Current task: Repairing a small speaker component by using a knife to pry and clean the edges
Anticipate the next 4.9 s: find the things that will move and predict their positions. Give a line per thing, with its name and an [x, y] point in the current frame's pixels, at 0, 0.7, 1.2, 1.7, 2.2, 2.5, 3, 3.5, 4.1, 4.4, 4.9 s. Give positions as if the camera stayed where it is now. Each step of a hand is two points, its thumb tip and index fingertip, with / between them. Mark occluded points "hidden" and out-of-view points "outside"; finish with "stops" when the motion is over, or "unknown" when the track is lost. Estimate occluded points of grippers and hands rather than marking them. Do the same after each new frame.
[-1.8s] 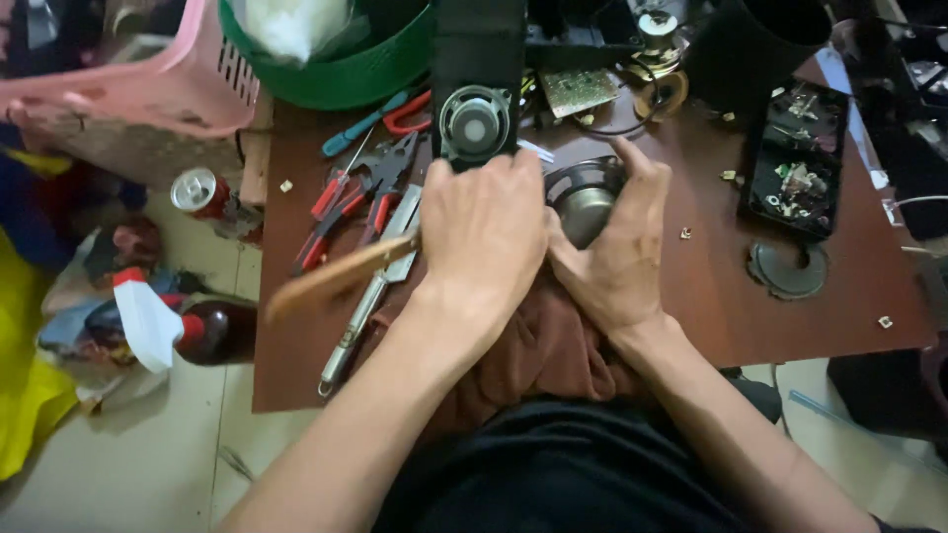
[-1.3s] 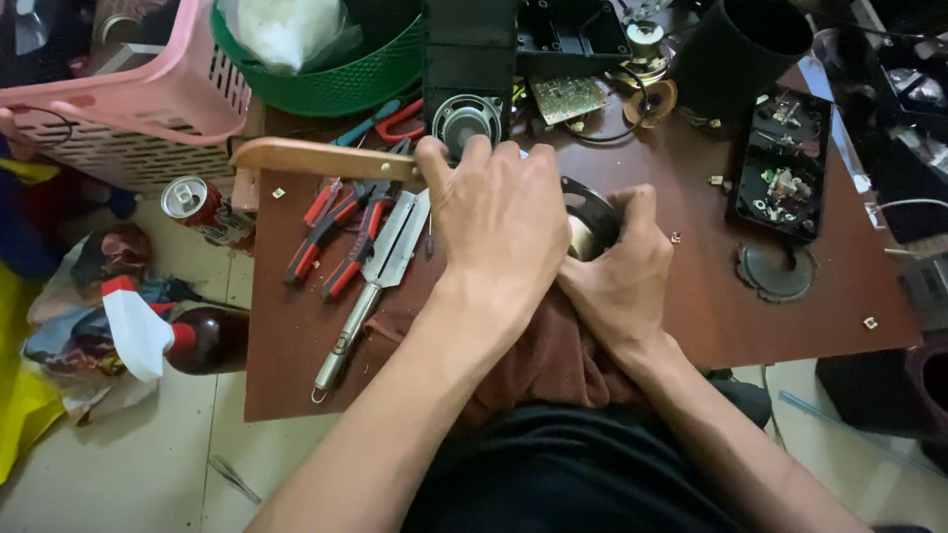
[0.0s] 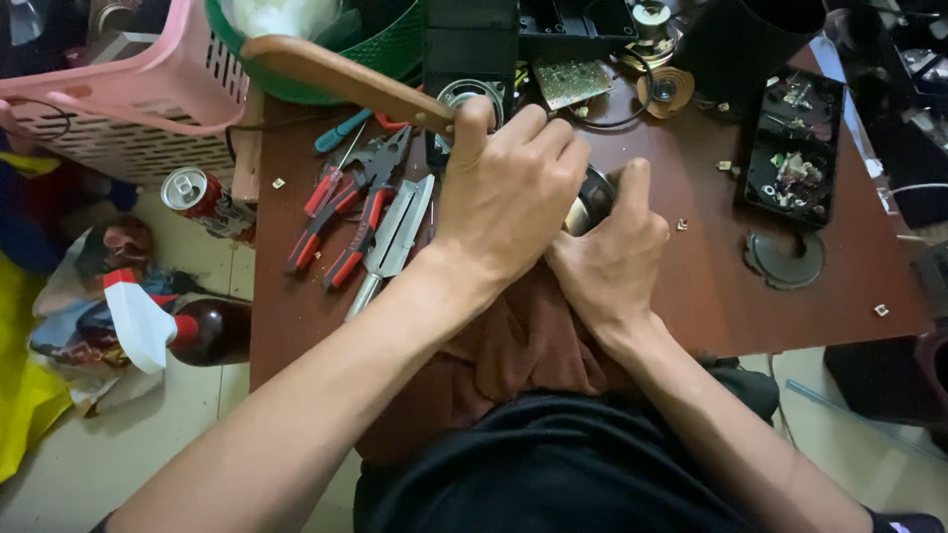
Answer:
wooden-handled knife: [412, 110] [400, 144] [417, 102] [417, 108] [414, 120] [416, 111] [409, 118] [424, 125] [409, 160] [398, 173] [370, 183]
small round speaker driver with silver magnet: [590, 201] [593, 198] [593, 202] [597, 203] [600, 201] [596, 201] [592, 200] [606, 208] [611, 197] [605, 205] [590, 213]
left hand: [565, 148]/[561, 176] [545, 153]/[559, 166] [567, 144]/[564, 180] [578, 149]/[574, 176] [577, 147]/[578, 168] [575, 149]/[574, 178] [567, 148]/[562, 167] [595, 171]/[588, 190] [562, 167]/[565, 161] [565, 159]/[559, 168] [540, 176]/[533, 188]
right hand: [545, 204]/[609, 199] [568, 201]/[610, 202] [544, 205]/[611, 197] [555, 202]/[614, 199] [563, 202]/[614, 197] [556, 205]/[614, 199] [546, 205]/[611, 199] [569, 201]/[610, 192] [578, 190]/[623, 185] [570, 208]/[611, 183] [561, 225]/[600, 180]

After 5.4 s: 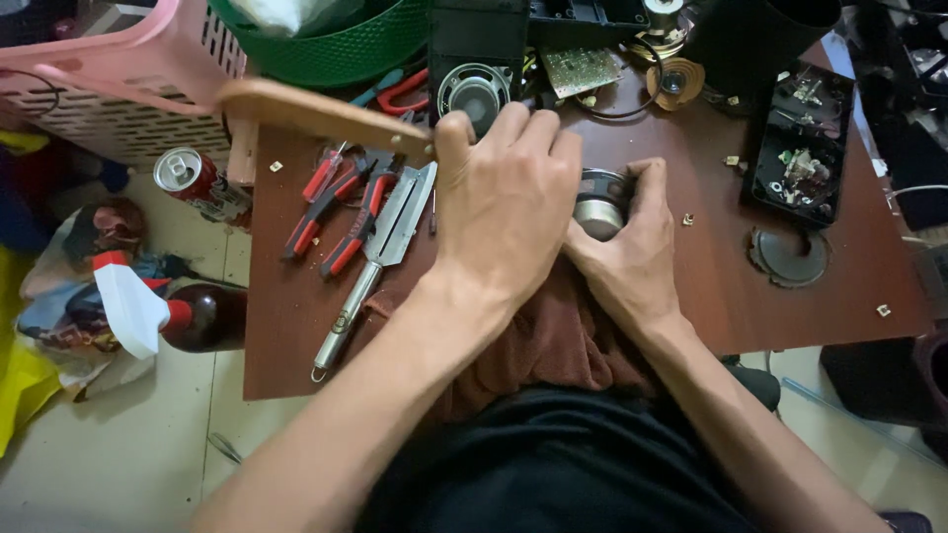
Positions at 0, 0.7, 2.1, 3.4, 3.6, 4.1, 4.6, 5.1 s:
wooden-handled knife: [391, 136] [363, 150] [366, 150] [404, 103] [401, 101] [406, 97] [403, 103] [403, 112]
small round speaker driver with silver magnet: [598, 204] [599, 197] [570, 213] [579, 211] stops
left hand: [554, 153]/[559, 176] [538, 175]/[534, 158] [522, 172]/[541, 169] [563, 152]/[564, 163] [561, 150]/[559, 167] [564, 155]/[567, 167] [552, 153]/[557, 166] [551, 163]/[562, 169]
right hand: [556, 214]/[621, 188] [557, 205]/[627, 186] [539, 225]/[564, 183] [531, 217]/[561, 178] [528, 216]/[560, 170] [535, 219]/[557, 189] [527, 219]/[560, 174] [527, 218]/[560, 185]

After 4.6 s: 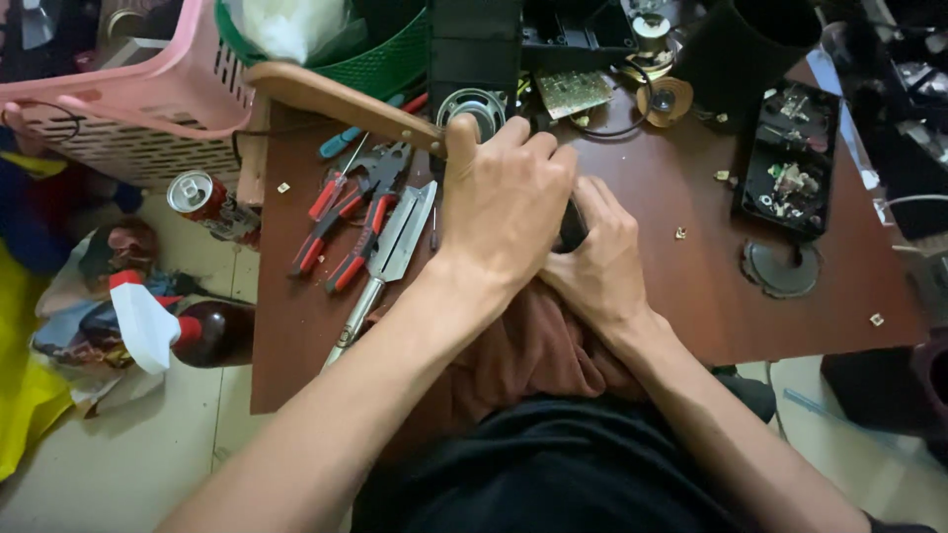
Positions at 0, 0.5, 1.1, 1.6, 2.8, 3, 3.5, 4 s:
wooden-handled knife: [403, 127] [402, 136] [382, 218] [518, 305] [448, 192] [453, 175] [491, 153] [488, 149]
small round speaker driver with silver magnet: [570, 227] [572, 224] [567, 209] [585, 215] [598, 233] stops
left hand: [545, 172]/[550, 184] [544, 182]/[555, 186] [512, 190]/[518, 177] [500, 219]/[534, 182] [572, 208]/[581, 200] [585, 205]/[590, 203] [592, 207]/[594, 197] [598, 202]/[591, 203]
right hand: [522, 235]/[553, 192] [522, 234]/[554, 202] [539, 216]/[569, 189] [554, 219]/[575, 173] [551, 262]/[600, 189] [553, 261]/[596, 188] stops

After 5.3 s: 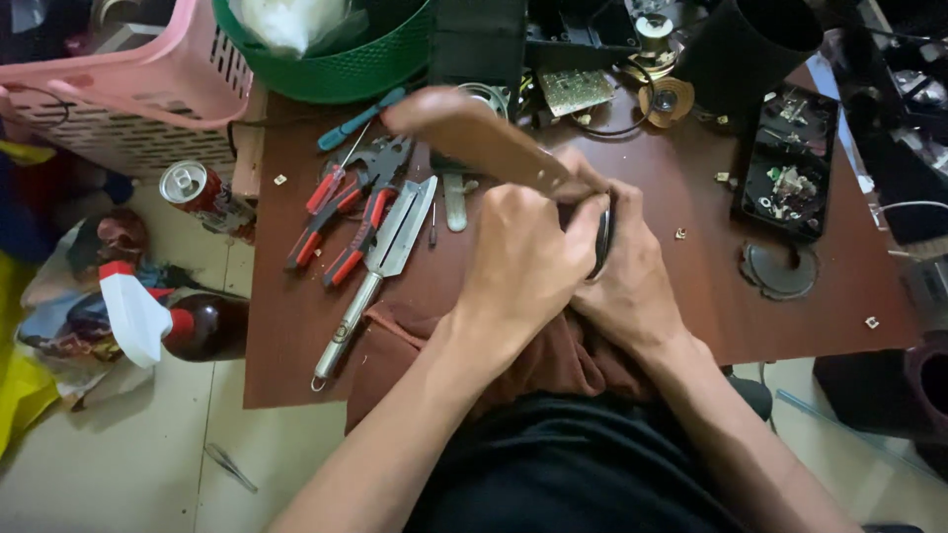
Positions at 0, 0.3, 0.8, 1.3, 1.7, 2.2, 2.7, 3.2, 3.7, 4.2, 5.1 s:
wooden-handled knife: [512, 154] [511, 196] [537, 281] [565, 213] [607, 166] [506, 126] [501, 112] [509, 149] [518, 157] [513, 159] [524, 169]
small round speaker driver with silver magnet: [601, 240] [616, 252] [627, 210] [635, 206] [627, 223] [618, 243] [613, 243] [615, 245] [615, 245] [612, 246] [622, 236]
left hand: [610, 205]/[599, 211] [616, 218]/[615, 216] [627, 239]/[629, 230] [634, 229]/[620, 225] [646, 206]/[627, 217] [618, 198]/[616, 192] [615, 192]/[612, 188] [625, 200]/[621, 196] [618, 197]/[617, 198] [616, 201]/[615, 202] [622, 194]/[617, 194]
right hand: [552, 269]/[594, 190] [573, 259]/[612, 187] [619, 239]/[607, 185] [593, 247]/[619, 193] [575, 261]/[614, 190] [557, 263]/[613, 184] [565, 259]/[610, 188] [570, 263]/[611, 184] [571, 266]/[604, 185] [571, 270]/[601, 187] [571, 262]/[588, 197]

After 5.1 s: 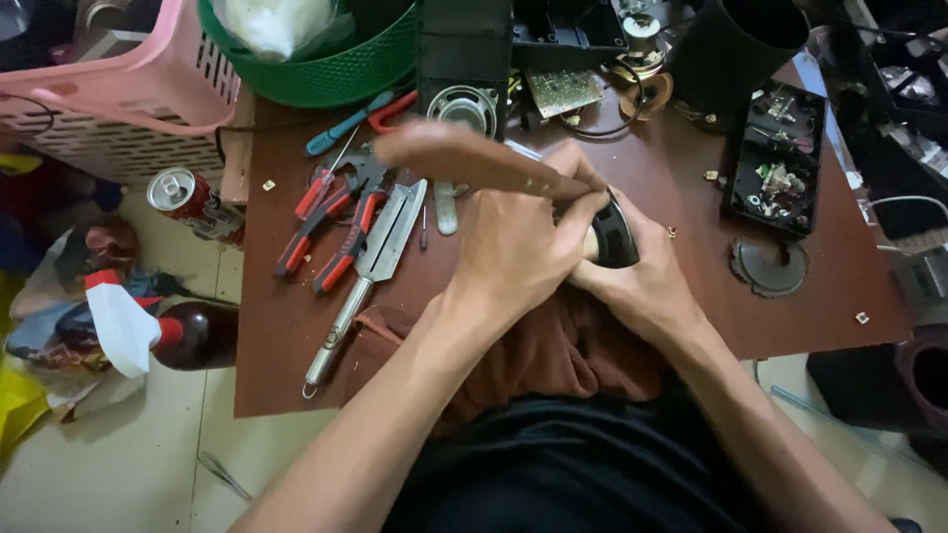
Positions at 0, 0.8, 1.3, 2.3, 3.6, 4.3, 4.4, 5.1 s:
wooden-handled knife: [510, 170] [529, 193] [542, 202] [491, 177] [428, 181] [437, 167] [433, 165] [410, 173]
left hand: [608, 194]/[603, 194] [614, 205]/[614, 199] [617, 199]/[621, 193] [599, 195]/[591, 187] [569, 187]/[559, 182] [572, 194]/[565, 188] [569, 195]/[561, 188] [542, 200]/[537, 196]
right hand: [560, 262]/[576, 196] [567, 249]/[593, 245] [578, 247]/[598, 240] [566, 255]/[589, 243] [631, 235]/[618, 200] [633, 231]/[610, 203] [636, 222]/[616, 190] [609, 226]/[623, 178]

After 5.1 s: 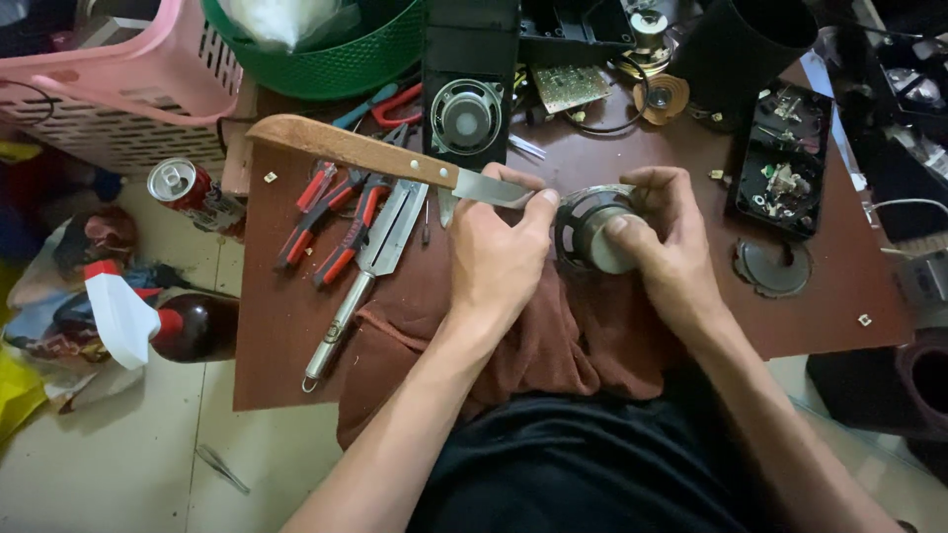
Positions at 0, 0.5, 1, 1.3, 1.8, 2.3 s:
wooden-handled knife: [415, 166] [416, 169] [437, 180] [452, 181] [468, 155] [463, 173]
small round speaker driver with silver magnet: [600, 231] [604, 229] [613, 231] [626, 225] stops
left hand: [548, 196]/[543, 191] [552, 199]/[547, 194] [567, 203]/[561, 196] [578, 200]/[575, 193] stops
right hand: [615, 224]/[629, 175] [618, 216]/[625, 173] [573, 248]/[614, 177] [584, 234]/[621, 175] [591, 229]/[617, 178] [594, 228]/[619, 177]

